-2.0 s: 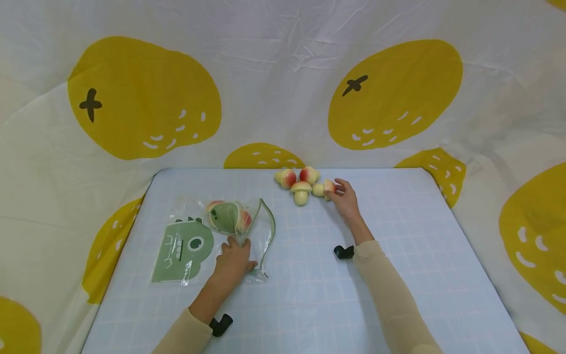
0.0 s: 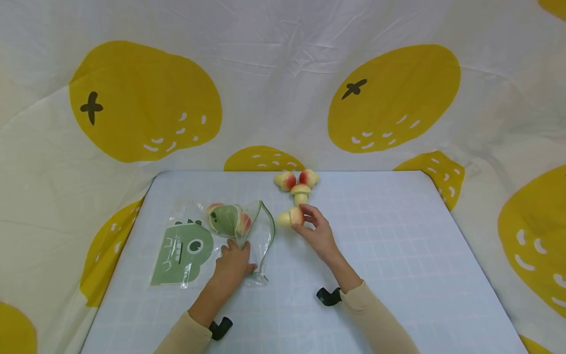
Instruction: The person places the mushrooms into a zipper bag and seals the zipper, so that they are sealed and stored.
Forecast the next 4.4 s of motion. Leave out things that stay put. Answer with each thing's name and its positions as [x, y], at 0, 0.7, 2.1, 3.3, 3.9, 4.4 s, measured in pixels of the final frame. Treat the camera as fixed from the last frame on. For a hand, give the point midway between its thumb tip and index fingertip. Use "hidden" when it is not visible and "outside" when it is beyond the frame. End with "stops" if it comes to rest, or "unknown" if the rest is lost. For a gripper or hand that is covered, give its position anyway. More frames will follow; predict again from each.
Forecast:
cream toy mushroom with red cap: [292, 217] [266, 227] [250, 231] [239, 227] [234, 223] [233, 219]
right hand: [295, 217] [270, 227] [258, 231] [254, 232] [251, 235] [264, 236]

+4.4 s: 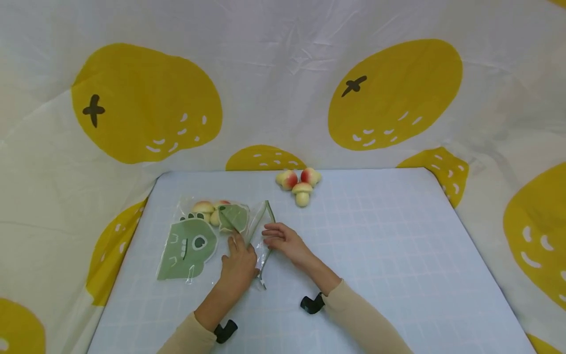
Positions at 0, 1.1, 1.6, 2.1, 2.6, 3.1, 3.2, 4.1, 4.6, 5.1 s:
right hand: [265, 235] [309, 211] [319, 196] [314, 188] [304, 190] [303, 191] [304, 191] [307, 193] [309, 197] [306, 204]

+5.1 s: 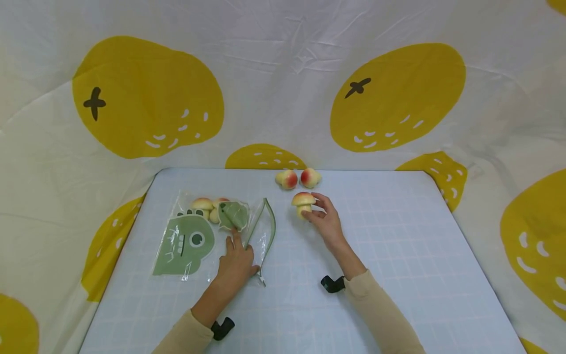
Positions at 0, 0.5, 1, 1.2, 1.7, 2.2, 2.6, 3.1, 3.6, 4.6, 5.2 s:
cream toy mushroom with red cap: [304, 205] [294, 212] [281, 219] [273, 225] [266, 229] [266, 227] [260, 228] [257, 224] [250, 214] [233, 217] [230, 215]
right hand: [306, 204] [297, 212] [282, 218] [275, 224] [266, 228] [264, 225] [266, 227] [264, 228] [261, 224] [247, 233] [252, 231]

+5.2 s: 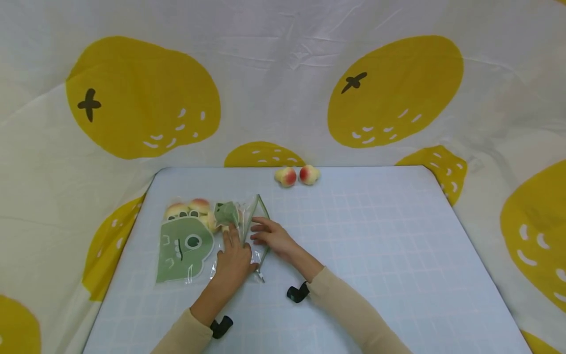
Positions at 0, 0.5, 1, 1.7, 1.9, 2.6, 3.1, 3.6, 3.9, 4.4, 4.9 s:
right hand: [251, 229] [268, 225] [283, 218] [305, 192] [311, 183] [315, 172] [314, 171] [315, 172] [317, 172] [320, 176] [316, 183]

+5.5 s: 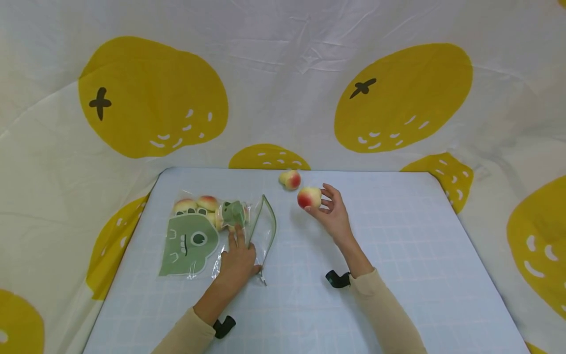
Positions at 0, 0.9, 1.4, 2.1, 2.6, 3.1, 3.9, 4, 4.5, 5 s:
cream toy mushroom with red cap: [310, 199] [289, 213] [273, 223] [266, 229] [264, 228] [260, 227] [250, 217] [250, 216] [242, 216] [241, 215]
right hand: [314, 196] [293, 211] [274, 222] [263, 229] [269, 230] [268, 231] [263, 223] stops

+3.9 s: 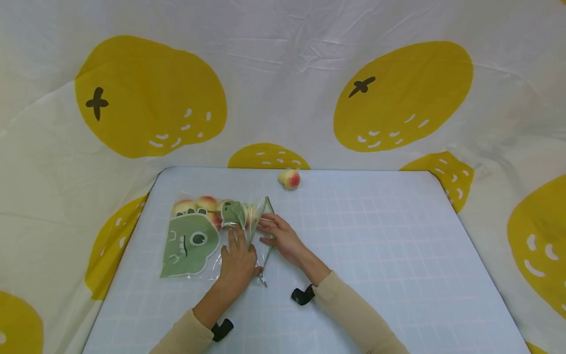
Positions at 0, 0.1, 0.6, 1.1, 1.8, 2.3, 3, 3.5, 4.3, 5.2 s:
right hand: [262, 223] [262, 222] [256, 225] [259, 225] [272, 216] [282, 209] [296, 183] [293, 178] stops

